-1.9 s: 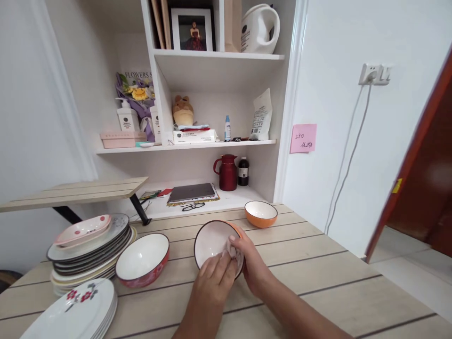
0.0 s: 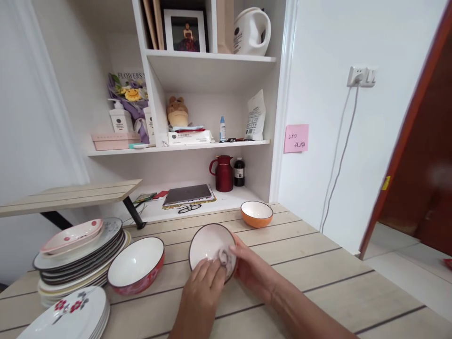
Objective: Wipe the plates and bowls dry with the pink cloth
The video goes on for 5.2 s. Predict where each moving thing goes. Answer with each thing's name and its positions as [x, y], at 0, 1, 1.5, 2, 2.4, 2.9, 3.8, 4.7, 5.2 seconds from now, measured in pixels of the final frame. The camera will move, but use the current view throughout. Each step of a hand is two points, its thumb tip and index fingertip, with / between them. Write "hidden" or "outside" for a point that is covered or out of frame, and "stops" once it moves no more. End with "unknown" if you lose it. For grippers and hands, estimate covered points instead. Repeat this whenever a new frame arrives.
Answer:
orange bowl with white inside: [213, 252] [222, 257] [205, 252] [225, 257] [213, 256] [206, 254] [198, 251] [214, 256] [207, 255]
pink cloth: [225, 257] [227, 262] [215, 255] [231, 264] [221, 260] [218, 254] [210, 252] [223, 263] [219, 256]
left hand: [218, 280]/[226, 270] [225, 282]/[231, 281] [215, 275]/[221, 262] [227, 285]/[236, 279] [217, 284]/[226, 272] [221, 279]/[226, 264] [210, 274]/[217, 261] [221, 283]/[228, 277] [221, 280]/[228, 265]
right hand: [231, 246]/[221, 231] [232, 238]/[223, 230] [222, 254]/[218, 229] [234, 241]/[228, 230] [231, 262]/[222, 229] [223, 252]/[219, 230] [213, 263]/[215, 232] [230, 253]/[221, 231] [219, 253]/[220, 231]

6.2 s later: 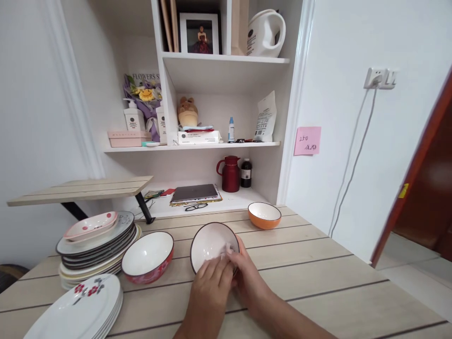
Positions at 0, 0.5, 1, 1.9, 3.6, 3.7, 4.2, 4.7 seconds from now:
orange bowl with white inside: [215, 251] [233, 260] [213, 248] [231, 256] hidden [229, 253] [225, 254] [213, 253]
pink cloth: [227, 253] [241, 266] [224, 252] [237, 259] [235, 255] [239, 258] [232, 258] [226, 251]
left hand: [229, 277]/[235, 260] [237, 288]/[245, 281] [226, 277]/[233, 263] [233, 284]/[244, 274] [231, 278]/[242, 263] [233, 281]/[246, 270] [232, 282]/[237, 272] [229, 274]/[233, 262]
right hand: [228, 248]/[227, 232] [243, 242]/[236, 230] [233, 255]/[226, 231] [245, 240]/[235, 227] unknown

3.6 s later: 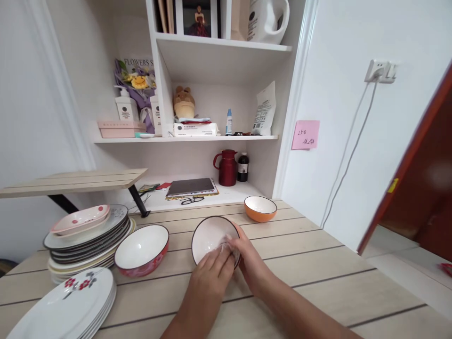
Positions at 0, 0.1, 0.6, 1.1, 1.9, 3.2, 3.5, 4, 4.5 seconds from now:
orange bowl with white inside: hidden [224, 246] [221, 246] [208, 246] [214, 249] [196, 246] [195, 245] [196, 250] [213, 248]
pink cloth: [230, 248] [234, 251] [228, 250] [222, 244] [218, 255] hidden hidden hidden [226, 253]
left hand: [225, 270]/[237, 256] [228, 272]/[241, 262] [226, 274]/[232, 264] [224, 266]/[228, 254] [217, 280]/[223, 267] [207, 260]/[204, 250] [207, 261]/[205, 256] [207, 271]/[215, 254] [224, 273]/[231, 262]

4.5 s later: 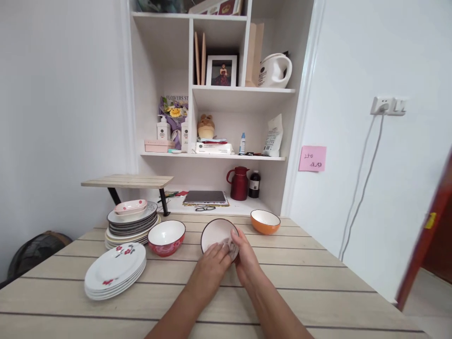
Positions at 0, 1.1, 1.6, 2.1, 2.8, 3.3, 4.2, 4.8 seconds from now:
orange bowl with white inside: [220, 240] [217, 242] [214, 239] [225, 249] [217, 245] [211, 237] [222, 246] [218, 241]
pink cloth: [230, 248] [217, 241] [220, 240] [226, 245] [216, 242] [213, 238] [223, 247] [223, 242]
left hand: [227, 262]/[234, 255] [211, 259]/[220, 252] [212, 262]/[225, 249] [214, 261]/[224, 254] [209, 259]/[217, 251] [206, 257]/[216, 246] [212, 262]/[221, 256] [213, 263]/[226, 255]
right hand: [230, 229]/[230, 225] [232, 243]/[229, 219] [221, 241]/[227, 221] [232, 239]/[227, 231] [235, 244]/[228, 222] [216, 246]/[223, 223] [232, 236]/[225, 227] [226, 241]/[227, 221]

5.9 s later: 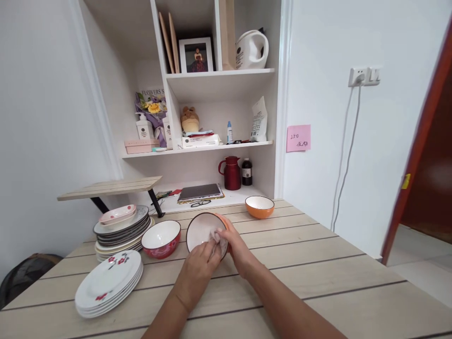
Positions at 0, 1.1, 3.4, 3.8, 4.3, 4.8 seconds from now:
orange bowl with white inside: [208, 237] [206, 238] [203, 241] [221, 246] [202, 237] [222, 245]
pink cloth: [218, 239] [214, 238] [209, 241] [222, 245] [208, 239] [222, 244]
left hand: [216, 258]/[222, 246] [214, 257]/[219, 246] [219, 258]/[219, 248] [215, 258]/[221, 256] [212, 254]/[214, 247] [217, 259]/[223, 256]
right hand: [217, 232]/[215, 214] [213, 235]/[214, 219] [211, 238]/[210, 220] [229, 237]/[220, 222] [208, 242]/[215, 217] [229, 233]/[221, 220]

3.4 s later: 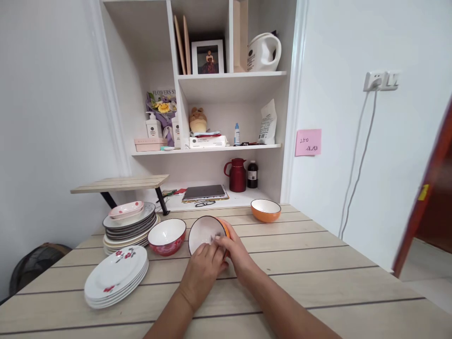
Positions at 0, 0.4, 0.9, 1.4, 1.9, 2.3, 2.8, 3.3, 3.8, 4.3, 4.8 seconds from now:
orange bowl with white inside: [210, 240] [228, 246] [208, 236] [229, 246] [212, 235] [222, 245] [222, 244] [243, 226] [233, 232] [217, 228] [220, 232]
pink cloth: [215, 241] [228, 246] [214, 239] [228, 245] [217, 237] [221, 240] [222, 251] [235, 261] [238, 266] [231, 263] [239, 235]
left hand: [225, 258]/[225, 249] [220, 258]/[227, 257] [218, 254]/[220, 247] [223, 259]/[228, 257] [215, 254]/[223, 244] [220, 254]/[224, 249] [209, 261]/[220, 258] [232, 285]/[236, 261] [231, 249]/[241, 243] [226, 244]/[226, 243] [227, 247]/[227, 238]
right hand: [218, 237]/[217, 220] [236, 238]/[227, 222] [216, 241]/[222, 218] [236, 234]/[228, 221] [219, 237]/[222, 216] [230, 239]/[223, 224] [233, 236]/[232, 213] [253, 223]/[252, 218] [243, 224]/[240, 220] [235, 237]/[236, 236] [234, 237]/[232, 234]

